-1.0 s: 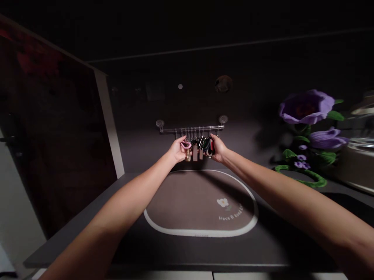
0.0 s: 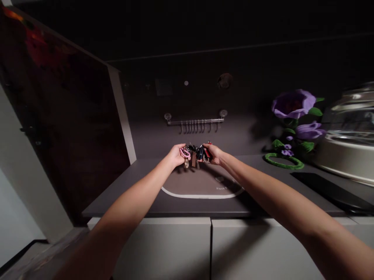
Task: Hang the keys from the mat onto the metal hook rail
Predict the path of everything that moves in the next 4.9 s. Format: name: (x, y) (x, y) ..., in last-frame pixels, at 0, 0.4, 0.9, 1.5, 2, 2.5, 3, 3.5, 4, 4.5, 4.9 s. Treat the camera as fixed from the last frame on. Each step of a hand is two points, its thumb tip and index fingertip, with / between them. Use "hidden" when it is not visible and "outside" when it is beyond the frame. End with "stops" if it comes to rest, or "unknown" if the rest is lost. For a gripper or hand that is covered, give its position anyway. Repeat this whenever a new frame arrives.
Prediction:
bunch of assorted keys: (196, 154) (196, 169) (206, 170) stops
key with pink loop strap: (185, 153) (174, 169) (178, 169) (178, 169) (178, 169) (178, 169) (177, 169) (179, 160) (168, 154) stops
keys with brown patterned strap: (186, 163) (170, 176) (167, 178) stops
left hand: (186, 145)/(185, 145) (181, 160)/(178, 160) (175, 160)/(173, 153) (173, 156)/(171, 175) (176, 156)/(174, 174) (175, 159)/(179, 159) (175, 166)/(180, 166) (174, 163)/(176, 163) (170, 152)/(168, 152) stops
right hand: (202, 145)/(202, 148) (213, 155)/(216, 160) (217, 159)/(218, 157) (209, 154)/(210, 176) (206, 153)/(207, 174) (185, 152)/(183, 151) (184, 160)/(182, 158) (184, 160)/(182, 159) (182, 160)/(180, 159) (177, 159)/(176, 159) (176, 158)/(177, 160)

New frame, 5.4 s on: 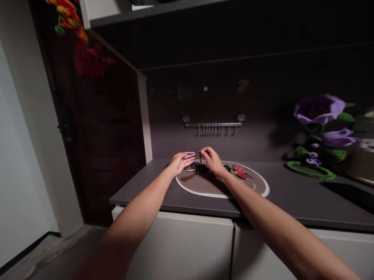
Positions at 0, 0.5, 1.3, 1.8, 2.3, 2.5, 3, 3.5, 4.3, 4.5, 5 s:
key with pink loop strap: (195, 155) (198, 143) (193, 142) (195, 142) stops
left hand: (188, 154)/(188, 153) (191, 157)/(190, 162) (191, 158)/(191, 163) (188, 158)/(190, 161) (190, 157)/(191, 156) (192, 157)/(194, 156) (193, 164)/(196, 163) (193, 166)/(195, 167) (193, 158)/(195, 160) (194, 157)/(196, 159) (195, 153)/(195, 154)
right hand: (202, 150)/(202, 153) (205, 133)/(205, 136) (201, 133)/(199, 135) unknown

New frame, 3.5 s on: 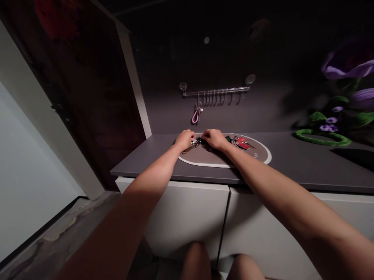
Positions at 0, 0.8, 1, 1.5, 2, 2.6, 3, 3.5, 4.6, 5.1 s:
silver keys on ring: (195, 142) (194, 138) (195, 137) (196, 133) (197, 134) (202, 129) (203, 112) (204, 106) (203, 112) (202, 111)
left hand: (194, 139)/(195, 140) (192, 130)/(195, 133) (194, 129)/(195, 131) (195, 125)/(195, 126) (198, 125)/(197, 127) (196, 127)/(197, 129) (196, 133)/(198, 136) stops
right hand: (204, 138)/(202, 138) (201, 137)/(199, 138) (199, 135)/(199, 135) (198, 130)/(200, 129) (198, 129)/(200, 130) (202, 125)/(205, 126) (206, 106)/(209, 108) (204, 99)/(206, 101) (206, 111)/(207, 108) (204, 123)/(204, 120)

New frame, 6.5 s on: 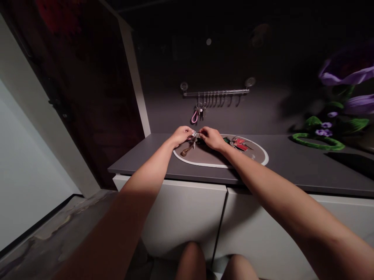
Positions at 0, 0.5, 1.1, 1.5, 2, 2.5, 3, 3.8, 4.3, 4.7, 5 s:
keys with brown patterned strap: (189, 146) (191, 144) (193, 142) (197, 141) (201, 138) (210, 126) (208, 114) stops
right hand: (200, 135)/(198, 133) (196, 131)/(198, 134) (199, 130)/(199, 131) (201, 127)/(202, 128) (203, 124)/(205, 126) (212, 113)/(213, 114) (210, 101)/(211, 102) (208, 106)/(210, 107) (211, 108)/(211, 109) (211, 115)/(214, 112) (208, 124)/(207, 122)

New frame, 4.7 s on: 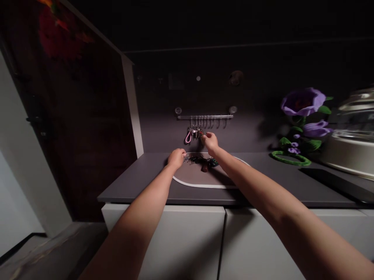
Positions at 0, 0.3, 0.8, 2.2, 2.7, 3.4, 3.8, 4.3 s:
small silver keys on ring: (188, 159) (188, 159) (187, 159) (190, 153) (193, 153) (192, 151) (197, 150) (205, 139)
left hand: (185, 154)/(186, 155) (186, 158)/(186, 157) (184, 160)/(184, 160) (186, 152)/(186, 154) (189, 153)/(190, 154) (187, 151)/(189, 151) (193, 155)/(193, 156) (194, 157)/(193, 160)
right hand: (203, 136)/(205, 133) (200, 144)/(199, 142) (197, 152)/(196, 151) (192, 154)/(190, 149) (195, 150)/(194, 149) (194, 146)/(195, 147) (197, 144)/(198, 145) (206, 130)/(207, 133)

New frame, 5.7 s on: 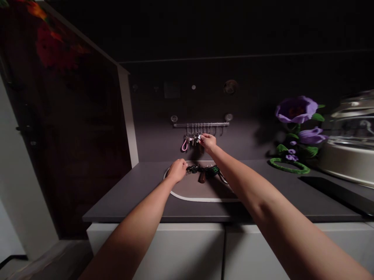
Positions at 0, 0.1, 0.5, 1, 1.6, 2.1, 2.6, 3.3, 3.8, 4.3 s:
black-headed key on ring: (192, 170) (192, 170) (192, 170) (192, 170) (192, 170) (192, 167) (195, 163) (198, 161) (203, 150) (202, 139)
left hand: (186, 164)/(186, 166) (185, 164)/(186, 165) (183, 165)/(185, 165) (186, 163)/(188, 162) (187, 165)/(188, 165) (187, 161)/(187, 163) (191, 155)/(190, 156) (195, 153)/(194, 155) (195, 159)/(195, 161) (195, 162)/(197, 164)
right hand: (199, 135)/(202, 134) (199, 136)/(202, 135) (202, 142)/(205, 140) (201, 155)/(200, 153) (199, 161)/(196, 160) (197, 163)/(194, 162) (195, 158)/(193, 156) (198, 156)/(197, 157) (203, 144)/(203, 146) (204, 131)/(203, 132)

